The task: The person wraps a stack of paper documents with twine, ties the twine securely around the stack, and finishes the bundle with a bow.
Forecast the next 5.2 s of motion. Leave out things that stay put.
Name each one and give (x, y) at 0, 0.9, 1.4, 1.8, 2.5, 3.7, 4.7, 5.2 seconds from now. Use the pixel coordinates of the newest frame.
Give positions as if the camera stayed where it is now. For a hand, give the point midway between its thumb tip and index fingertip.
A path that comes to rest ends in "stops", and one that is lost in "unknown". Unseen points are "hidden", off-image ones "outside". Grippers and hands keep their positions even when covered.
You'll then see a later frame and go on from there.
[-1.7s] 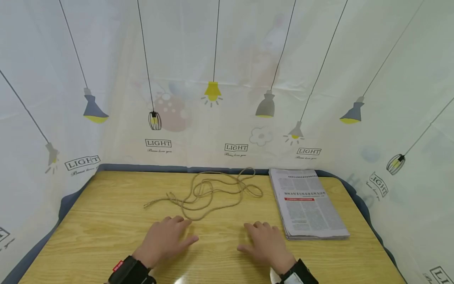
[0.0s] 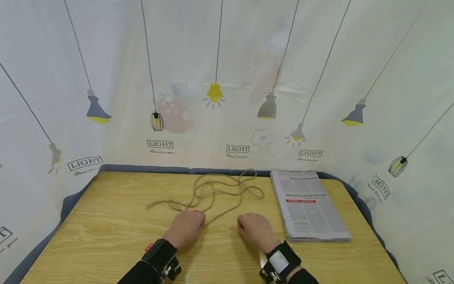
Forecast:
left hand: (205, 221) (216, 222) (224, 221) (214, 210) (210, 215) (203, 219) (131, 214) (185, 204)
right hand: (241, 226) (229, 222) (229, 218) (230, 221) (233, 222) (234, 220) (291, 211) (269, 212)

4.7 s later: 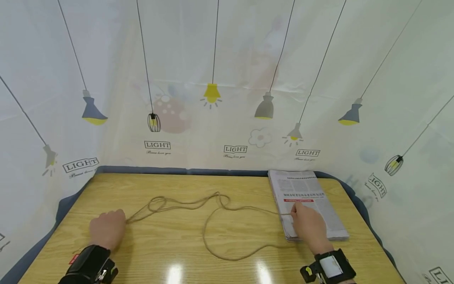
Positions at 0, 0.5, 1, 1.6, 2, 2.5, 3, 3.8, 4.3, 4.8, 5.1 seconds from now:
brown jute twine: (217, 196) (217, 197) (217, 197) (212, 195) (214, 212) (216, 211) (218, 210) (220, 208) (221, 205) (221, 204) (218, 206)
left hand: (128, 216) (183, 205) (203, 213) (176, 195) (170, 210) (212, 201) (216, 205) (230, 219) (210, 212) (196, 209) (186, 194)
right hand: (289, 211) (267, 212) (222, 251) (255, 219) (272, 215) (230, 226) (228, 227) (227, 213) (229, 212) (238, 205) (250, 209)

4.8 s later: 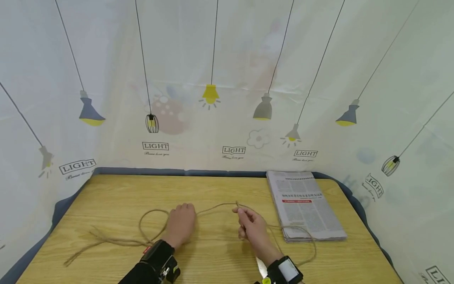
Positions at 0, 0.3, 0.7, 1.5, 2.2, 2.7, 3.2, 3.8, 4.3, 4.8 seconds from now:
brown jute twine: (220, 205) (216, 207) (213, 210) (211, 213) (210, 212) (211, 210) (211, 212) (213, 213) (218, 224) (220, 237)
left hand: (195, 210) (185, 195) (162, 187) (121, 205) (180, 241) (139, 235) (134, 237) (193, 216) (194, 221) (197, 229)
right hand: (236, 206) (249, 210) (271, 210) (304, 211) (235, 252) (290, 254) (317, 246) (249, 225) (266, 228) (302, 228)

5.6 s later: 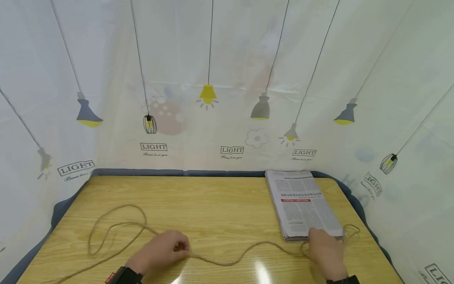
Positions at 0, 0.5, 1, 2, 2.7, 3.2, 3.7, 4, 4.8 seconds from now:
brown jute twine: (220, 264) (216, 265) (215, 256) (214, 254) stops
left hand: (193, 247) (200, 250) (177, 247) (153, 245) (151, 245) (148, 243) (135, 244) (129, 244) (125, 247)
right hand: (303, 237) (231, 249) (253, 254) (281, 250) (310, 246) (317, 245) (322, 245) (325, 245) (328, 245)

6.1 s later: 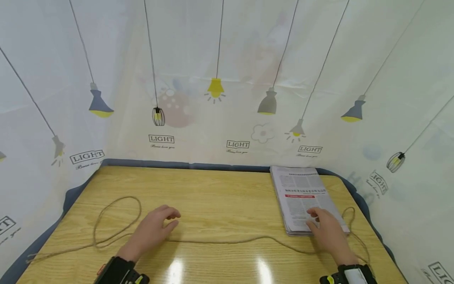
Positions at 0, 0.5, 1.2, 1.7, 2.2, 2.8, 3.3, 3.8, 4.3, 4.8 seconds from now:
stack of newspapers: (306, 200) (306, 200) (306, 200) (306, 200) (306, 200) (307, 200) (307, 198) (300, 194) (280, 193) (258, 198)
left hand: (183, 216) (246, 213) (285, 223) (286, 229) (286, 230) (284, 230) (282, 214) (282, 212) (257, 190) (236, 188)
right hand: (304, 214) (306, 208) (330, 214) (330, 214) (330, 208) (330, 206) (330, 205) (323, 202) (303, 202) (279, 194)

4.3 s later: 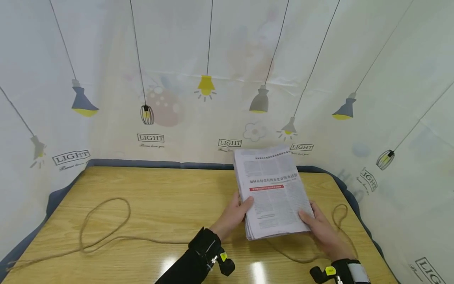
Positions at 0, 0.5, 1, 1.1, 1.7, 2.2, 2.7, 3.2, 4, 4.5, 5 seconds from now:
stack of newspapers: (272, 192) (250, 198) (236, 204) (232, 207) (212, 234) (211, 243) (212, 244) (217, 234) stops
left hand: (249, 189) (227, 188) (213, 193) (210, 195) (195, 219) (190, 230) (186, 232) (190, 223) (189, 224) (189, 224) (175, 216)
right hand: (295, 200) (271, 193) (259, 190) (255, 192) (238, 221) (237, 230) (238, 232) (243, 224) (244, 222) stops

